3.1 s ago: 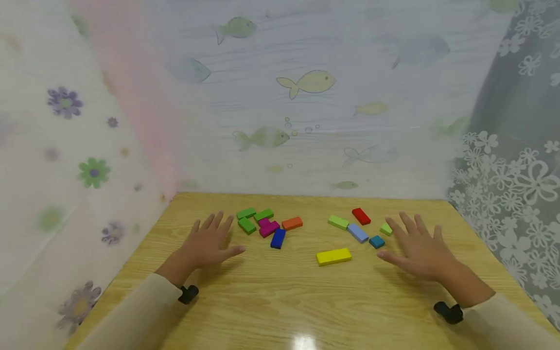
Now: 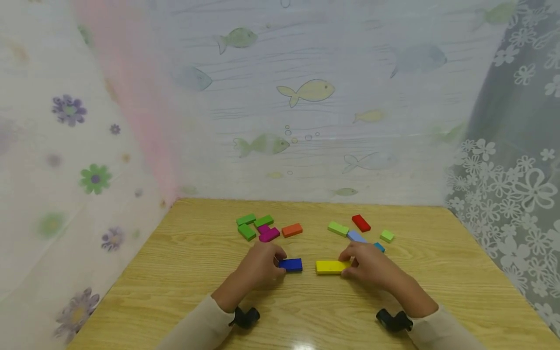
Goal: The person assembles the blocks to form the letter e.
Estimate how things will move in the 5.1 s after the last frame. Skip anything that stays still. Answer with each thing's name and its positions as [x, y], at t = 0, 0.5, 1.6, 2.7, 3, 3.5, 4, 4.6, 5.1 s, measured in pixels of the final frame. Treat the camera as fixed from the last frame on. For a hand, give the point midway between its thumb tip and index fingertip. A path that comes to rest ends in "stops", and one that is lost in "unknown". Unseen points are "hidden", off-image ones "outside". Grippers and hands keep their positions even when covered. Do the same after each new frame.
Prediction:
right hand: [336, 267] [331, 270] [330, 269] [334, 259] [343, 246] [352, 236] [352, 238] stops

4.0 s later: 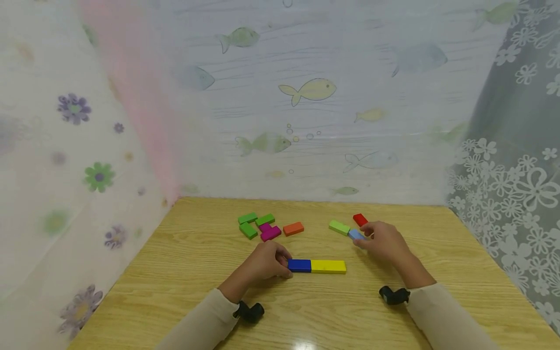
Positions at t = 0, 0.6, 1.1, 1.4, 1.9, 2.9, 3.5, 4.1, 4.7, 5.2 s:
light blue block: [357, 235] [358, 236] [357, 237] [357, 237] [353, 238] [347, 245] [345, 250] stops
right hand: [353, 237] [355, 239] [355, 240] [355, 240] [351, 242] [345, 249] [342, 252] stops

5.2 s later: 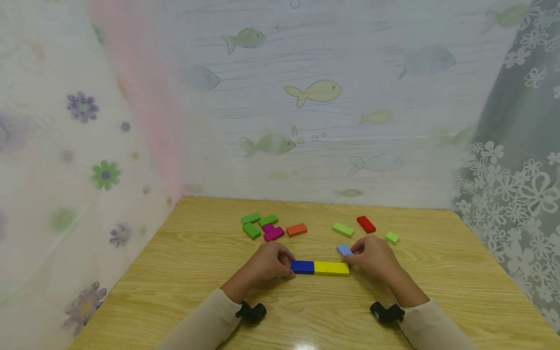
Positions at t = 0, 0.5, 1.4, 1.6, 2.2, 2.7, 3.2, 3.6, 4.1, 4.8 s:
right hand: [342, 257] [343, 257] [342, 255] [343, 251] [346, 237] [345, 230] [344, 232] [345, 233] [344, 232] [341, 231]

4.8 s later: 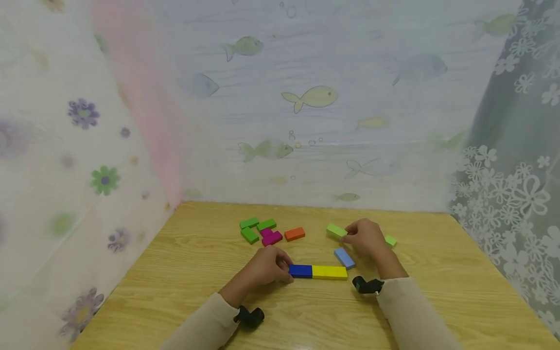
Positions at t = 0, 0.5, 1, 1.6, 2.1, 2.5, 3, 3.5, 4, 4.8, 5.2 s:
lime green rectangular block: [337, 231] [330, 233] [327, 236] [325, 239] stops
right hand: [339, 234] [332, 237] [329, 240] [327, 243] stops

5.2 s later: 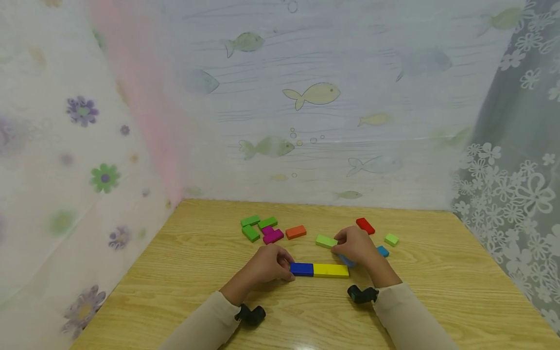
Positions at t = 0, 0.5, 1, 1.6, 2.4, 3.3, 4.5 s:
right hand: [329, 245] [329, 245] [329, 244] [333, 234] [355, 218] [363, 227] [361, 225]

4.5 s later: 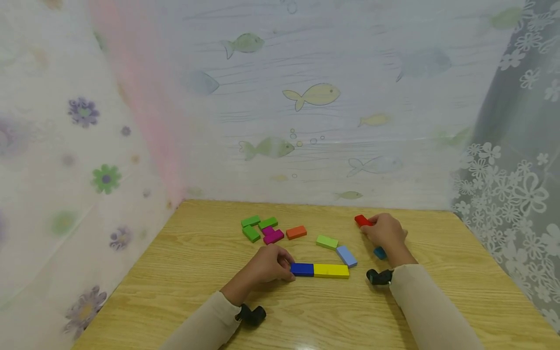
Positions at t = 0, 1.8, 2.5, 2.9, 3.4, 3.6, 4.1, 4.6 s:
red block: [363, 222] [322, 223] [310, 230] [306, 233] [305, 238] stops
right hand: [361, 225] [321, 223] [310, 230] [306, 234] [305, 237] [304, 238] [304, 239] [310, 231]

